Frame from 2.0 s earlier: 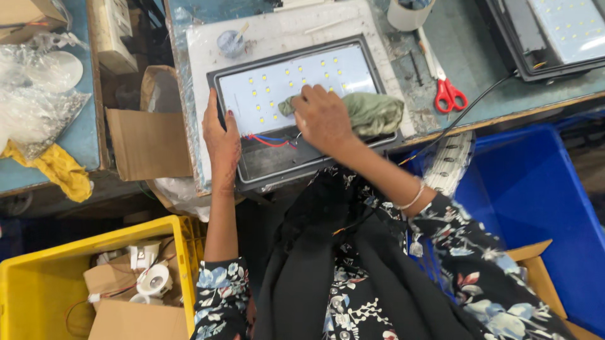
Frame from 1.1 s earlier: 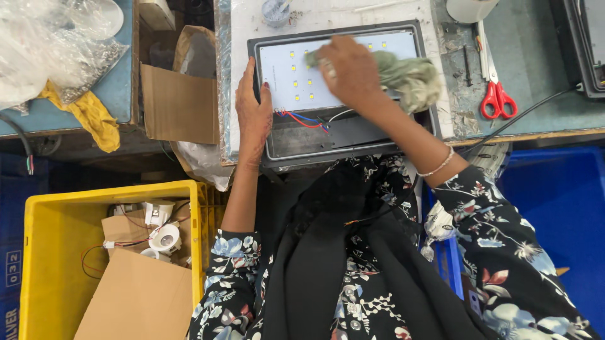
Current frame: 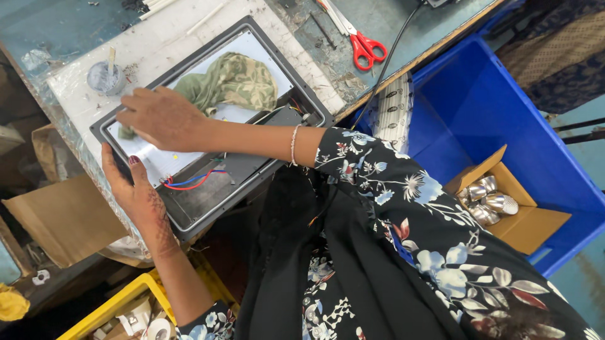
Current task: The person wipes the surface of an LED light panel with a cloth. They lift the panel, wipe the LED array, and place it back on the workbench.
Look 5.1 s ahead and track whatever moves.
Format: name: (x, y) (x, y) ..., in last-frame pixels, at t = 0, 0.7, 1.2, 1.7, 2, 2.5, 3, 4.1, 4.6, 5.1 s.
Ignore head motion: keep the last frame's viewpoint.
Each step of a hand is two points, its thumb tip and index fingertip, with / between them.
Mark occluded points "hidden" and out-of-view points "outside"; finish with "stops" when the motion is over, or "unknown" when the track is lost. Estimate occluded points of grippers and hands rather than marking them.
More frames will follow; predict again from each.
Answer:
green patterned cloth: (222, 85) (215, 95) (210, 96) (218, 91) (215, 95) (216, 96) (214, 96) (244, 86) (251, 90) (298, 78)
left hand: (137, 160)/(108, 145) (135, 158)/(123, 150) (131, 164)/(135, 165) (130, 157)/(140, 161) (121, 161)/(132, 162) (130, 161)/(139, 158) (131, 162)/(137, 164) (132, 162)/(129, 145) stops
right hand: (138, 135)/(127, 124) (147, 165)/(144, 156) (150, 170)/(147, 157) (152, 170)/(147, 157) (142, 165)/(143, 151) (148, 172)/(145, 157) (139, 164)/(139, 153) (177, 158)/(174, 146) (178, 144)/(173, 130) (229, 80)/(228, 64)

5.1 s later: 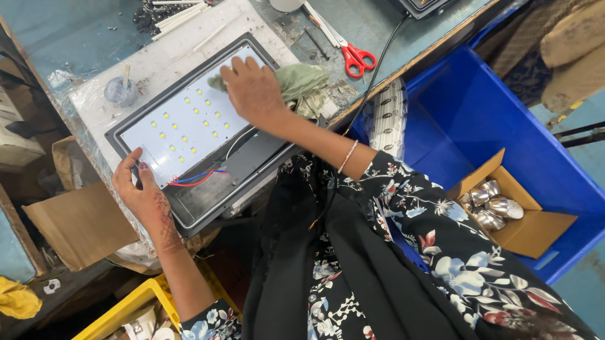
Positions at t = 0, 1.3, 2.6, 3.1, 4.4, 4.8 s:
green patterned cloth: (295, 87) (280, 89) (247, 113) (256, 105) (274, 69) (283, 77)
left hand: (144, 167)/(139, 152) (128, 182)/(122, 169) (130, 183)/(125, 170) (132, 185)/(127, 173) (130, 185)/(125, 171) (129, 186)/(121, 173)
right hand: (230, 90)/(229, 76) (224, 98)/(219, 92) (207, 160)/(197, 160) (248, 132)/(232, 145) (228, 89)/(221, 85) (233, 97)/(231, 96)

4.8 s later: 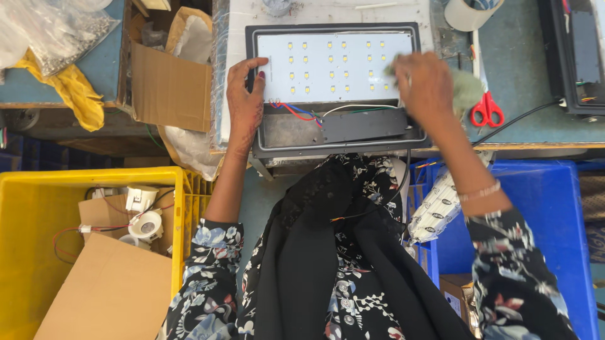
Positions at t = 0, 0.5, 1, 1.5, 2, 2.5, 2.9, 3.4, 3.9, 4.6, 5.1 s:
green patterned cloth: (456, 89) (434, 79) (447, 98) (447, 95) (448, 96) (448, 96) (447, 96) (444, 98) (445, 99) (441, 99) (437, 98)
left hand: (260, 78)/(263, 63) (265, 78)/(265, 61) (283, 84)/(288, 76) (281, 87)/(285, 81) (281, 87)/(284, 80) (280, 89)/(283, 80) (277, 85)/(280, 77) (267, 88)/(272, 71) (265, 88)/(273, 71) (259, 75)/(239, 44) (271, 81)/(236, 41)
right hand: (396, 71)/(395, 68) (368, 64)/(368, 60) (395, 87)/(396, 77) (391, 82)/(390, 71) (391, 82)/(389, 70) (391, 82)/(389, 71) (391, 79)/(389, 70) (389, 81)/(390, 72) (393, 82)/(391, 73) (395, 86)/(393, 78) (390, 87)/(388, 80)

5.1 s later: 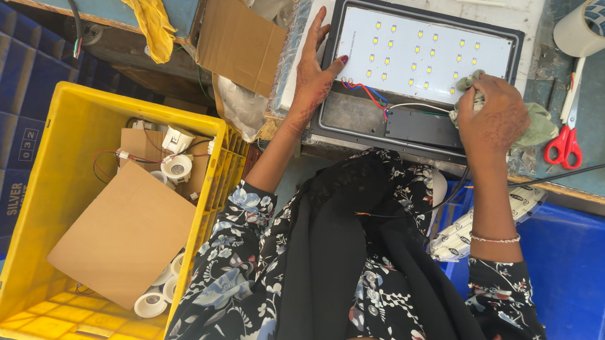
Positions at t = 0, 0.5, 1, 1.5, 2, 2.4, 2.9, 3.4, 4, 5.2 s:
green patterned cloth: (527, 123) (529, 124) (530, 121) (491, 99) (493, 105) (550, 110) (548, 158) (535, 159) (496, 145) (496, 149)
left hand: (345, 62)/(322, 10) (343, 62)/(324, 13) (338, 66)/(319, 14) (336, 66)/(321, 21) (336, 65)/(324, 25) (328, 60)/(319, 23) (442, 163)/(455, 105) (439, 147)/(449, 146) (421, 121)/(431, 129) (462, 199)/(465, 191)
right hand: (475, 97)/(474, 88) (472, 99)/(471, 90) (483, 93)/(483, 86) (419, 92)/(415, 85) (481, 91)/(479, 87) (592, 84)/(586, 69) outside outside/(590, 140) (566, 135)/(539, 106) (561, 130)/(533, 111)

